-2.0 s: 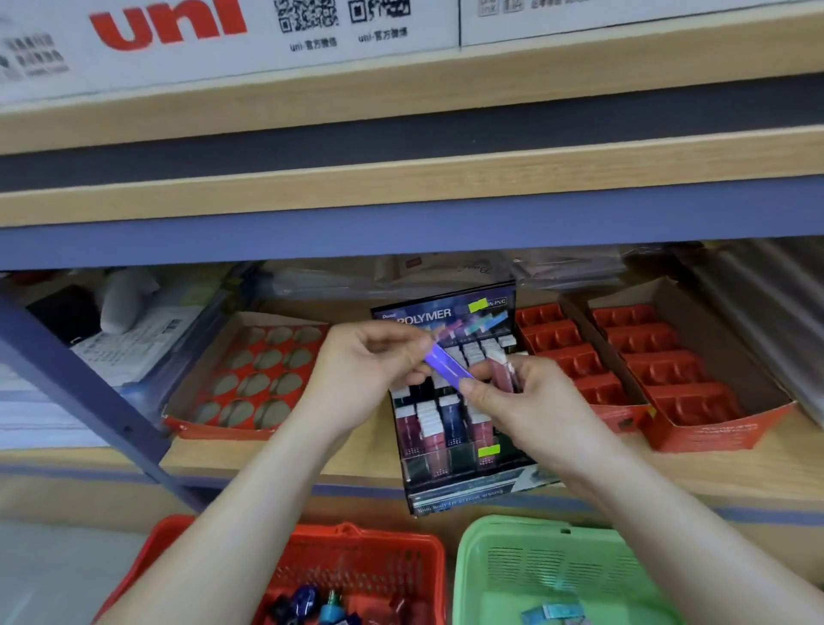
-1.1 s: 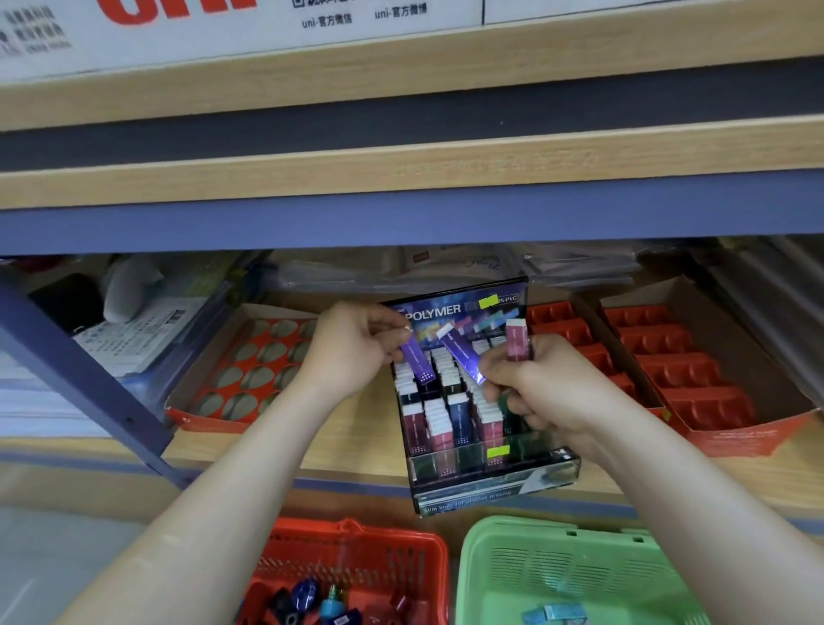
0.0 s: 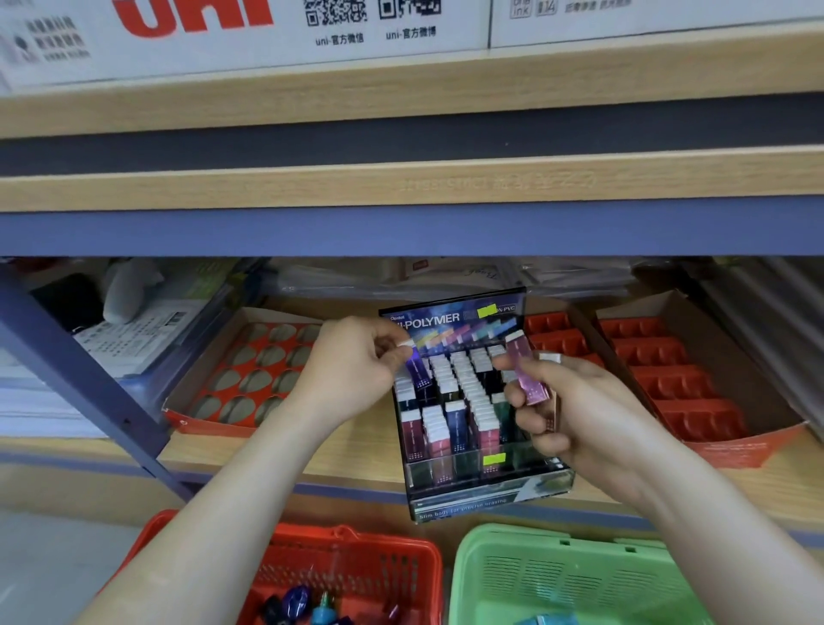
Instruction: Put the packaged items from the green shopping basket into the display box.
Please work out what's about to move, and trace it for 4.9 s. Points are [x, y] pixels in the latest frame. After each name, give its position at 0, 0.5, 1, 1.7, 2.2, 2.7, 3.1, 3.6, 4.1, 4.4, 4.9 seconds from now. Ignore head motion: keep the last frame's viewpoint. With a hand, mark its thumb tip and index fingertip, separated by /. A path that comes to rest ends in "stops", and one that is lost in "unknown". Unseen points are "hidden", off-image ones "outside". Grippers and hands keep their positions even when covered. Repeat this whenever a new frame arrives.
pink eraser pack: [528, 369] [518, 402] [513, 408] [403, 417] [414, 442] hidden hidden hidden hidden hidden hidden
rose-gold eraser pack: [550, 390] [550, 412] [552, 416] [538, 438] [570, 478] [544, 497] [524, 412] [520, 417] [513, 407] [513, 407] hidden
left hand: [406, 343]/[411, 337] [420, 358]/[422, 353] [419, 366]/[422, 380] [391, 391]/[398, 384] [417, 432]/[417, 416] [519, 460]/[533, 458] [528, 397]/[534, 396] [542, 409]/[540, 394] [566, 480]/[575, 479] outside outside
right hand: [510, 365]/[488, 366] [505, 401]/[485, 404] [512, 409]/[509, 403] [524, 433]/[494, 419] [568, 490]/[536, 473] [560, 516]/[545, 503] [609, 489]/[596, 459] [570, 516]/[557, 439] [666, 561]/[644, 549] outside outside

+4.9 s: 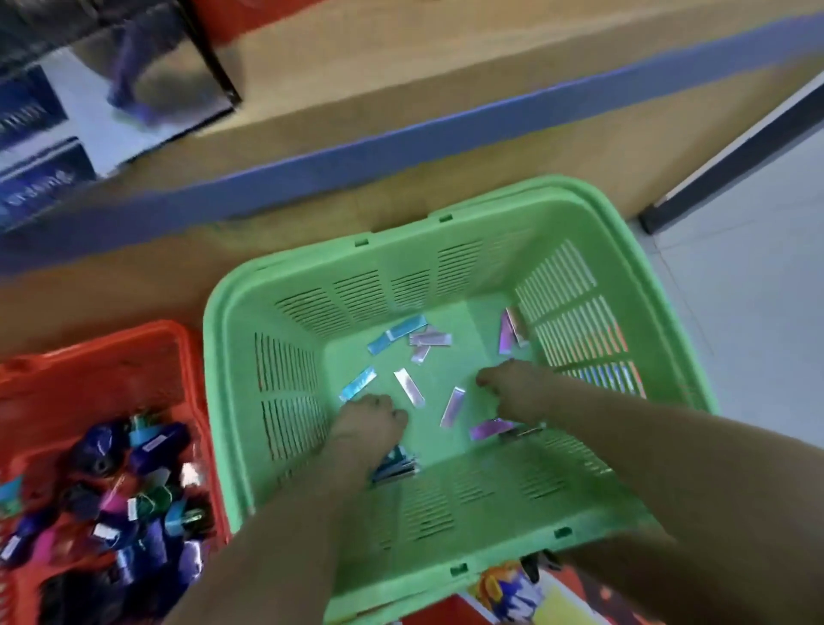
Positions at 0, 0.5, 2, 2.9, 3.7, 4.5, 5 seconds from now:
teal eraser pack: hidden hidden [487, 370] [505, 335] [501, 325] hidden hidden
left hand: [375, 427]/[390, 406] [380, 406]/[381, 410] [443, 349]/[444, 334] [472, 369]/[467, 362] [458, 354]/[453, 314] unknown
right hand: [492, 424]/[484, 387] [407, 400]/[409, 382] [454, 342]/[449, 358] [477, 341]/[486, 354] [464, 336]/[477, 338] unknown

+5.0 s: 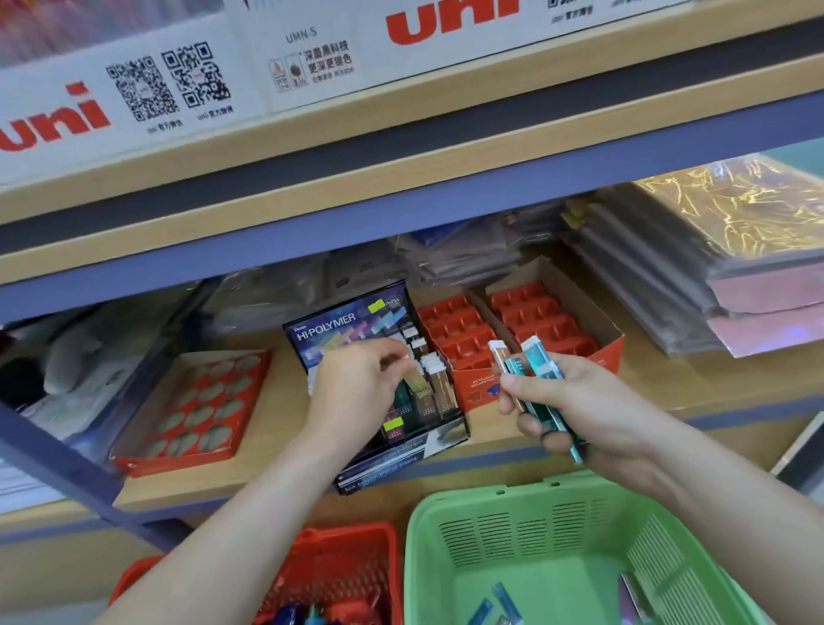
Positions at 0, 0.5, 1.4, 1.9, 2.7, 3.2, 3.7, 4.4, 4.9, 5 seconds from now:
rose-gold eraser pack: [415, 378] [426, 397] [419, 383] [419, 383] hidden hidden hidden hidden hidden hidden
rose-gold eraser pack: [503, 367] [482, 375] [409, 333] hidden hidden hidden hidden hidden hidden hidden
rose-gold eraser pack: hidden hidden [492, 375] [475, 371] [409, 364] [415, 377] [421, 386] hidden hidden hidden
teal eraser pack: hidden hidden [514, 394] [507, 385] [498, 374] [487, 372] [468, 374] [408, 367] [388, 355] [387, 357]
teal eraser pack: [545, 376] [539, 384] [528, 378] [523, 373] [519, 382] [512, 388] [503, 390] [507, 396] [520, 394] [516, 394]
left hand: [414, 355]/[412, 353] [424, 393]/[413, 388] [395, 313]/[398, 308] [424, 339]/[422, 334] [411, 348]/[409, 337] [424, 357]/[416, 350] [421, 353]/[430, 350] [416, 371]/[420, 327] [393, 344]/[383, 332] [391, 342]/[381, 332]
right hand: [497, 382]/[499, 385] [479, 403]/[488, 383] [480, 385]/[483, 384] [475, 394]/[480, 383] [479, 372]/[471, 366] [475, 378]/[464, 376] [466, 375]/[448, 380] [463, 392]/[448, 373] [486, 381]/[473, 369] [484, 386]/[468, 370]

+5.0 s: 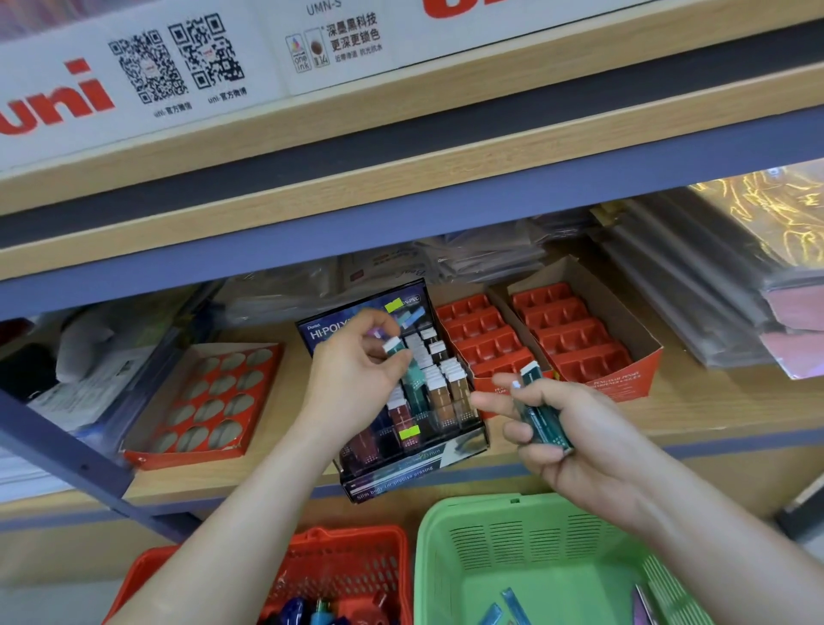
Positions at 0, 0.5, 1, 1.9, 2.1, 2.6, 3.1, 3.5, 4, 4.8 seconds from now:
teal eraser pack: [406, 363] [417, 387] hidden hidden hidden hidden hidden hidden hidden hidden
teal eraser pack: hidden [517, 410] [503, 402] [406, 385] [418, 397] hidden hidden hidden hidden hidden
teal eraser pack: hidden hidden [524, 401] [521, 414] [513, 410] [498, 406] [412, 360] [406, 376] [425, 411] hidden
teal eraser pack: [545, 410] [540, 412] [540, 413] [535, 397] [531, 403] [532, 403] [537, 402] [530, 404] [504, 410] [415, 398]
left hand: [410, 348]/[400, 337] [425, 365]/[422, 356] [417, 381]/[417, 372] [404, 357]/[401, 351] [419, 369]/[420, 366] [422, 363]/[425, 363] [396, 338]/[396, 336] [396, 350]/[396, 350] [421, 385]/[418, 380] [415, 373]/[413, 360]
right hand: [510, 400]/[493, 381] [502, 399]/[479, 389] [490, 405]/[476, 396] [502, 398]/[487, 383] [497, 392]/[481, 391] [483, 410]/[483, 401] [514, 385]/[492, 379] [507, 390]/[482, 388] [485, 406]/[477, 403] [501, 424]/[484, 414]

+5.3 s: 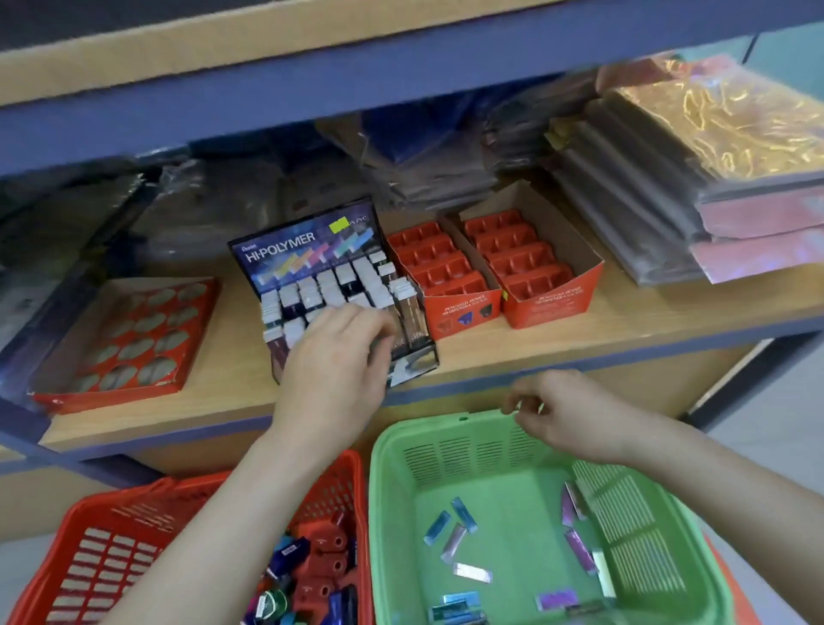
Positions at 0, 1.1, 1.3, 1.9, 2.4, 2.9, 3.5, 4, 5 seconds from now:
teal eraser pack: [438, 527] [438, 527] [449, 520] [468, 529] [486, 538] [500, 487] [431, 400] [418, 385] [250, 332]
pink eraser pack: [556, 600] [556, 600] [526, 594] [509, 583] [503, 533] [498, 490] [486, 388] [446, 353] [381, 334]
bunch of teal and pink eraser packs: hidden hidden hidden hidden [513, 547] [517, 510] [487, 428] [459, 401] [427, 383]
left hand: [386, 342]/[388, 333] [467, 586]/[469, 576] [472, 542]/[461, 548] [473, 553]/[470, 551] [482, 541]/[479, 506] [500, 481]/[501, 459] [417, 384]/[412, 382] [381, 367]/[365, 355] [218, 318]/[222, 307]
right hand: [515, 418]/[499, 423] [560, 586]/[536, 570] [542, 592]/[525, 574] [516, 588]/[517, 584] [498, 542]/[494, 534] [496, 466]/[490, 483] [456, 400]/[441, 391] [416, 376]/[401, 365] [365, 356]/[359, 366]

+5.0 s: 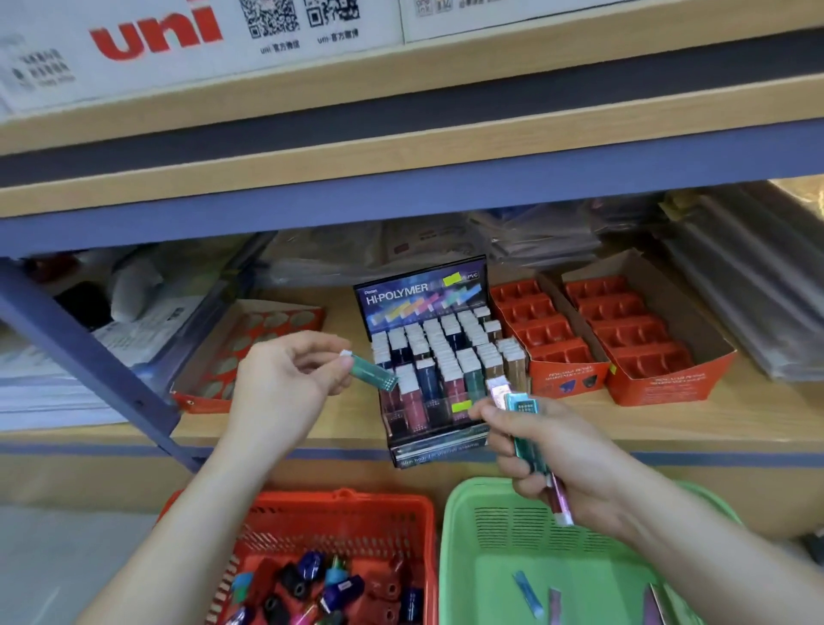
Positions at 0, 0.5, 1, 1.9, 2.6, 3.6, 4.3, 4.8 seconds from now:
teal eraser pack: [369, 371] [388, 383] [389, 382] hidden hidden hidden hidden hidden
teal eraser pack: hidden [472, 378] [442, 357] [374, 338] [381, 345] hidden hidden hidden
pink eraser pack: [502, 397] [502, 375] [477, 353] [497, 339] [469, 357] [374, 373] hidden hidden
rose-gold eraser pack: hidden hidden hidden hidden hidden [492, 399] [475, 432] [501, 425]
bunch of teal and pink eraser packs: [537, 451] [525, 423] [504, 398] [529, 376] [509, 388] [523, 430] [523, 447] [563, 429]
left hand: [348, 356]/[354, 347] [384, 373]/[383, 357] [390, 380]/[387, 366] [361, 313]/[369, 309] [391, 364]/[388, 357] [365, 356]/[368, 354] [463, 409]/[473, 402] [517, 434]/[507, 369]
right hand: [477, 413]/[465, 420] [474, 395]/[481, 402] [454, 377]/[455, 374] [485, 345]/[473, 342] [462, 364]/[462, 360] [476, 396]/[474, 390] [469, 431]/[464, 418] [497, 412]/[504, 411]

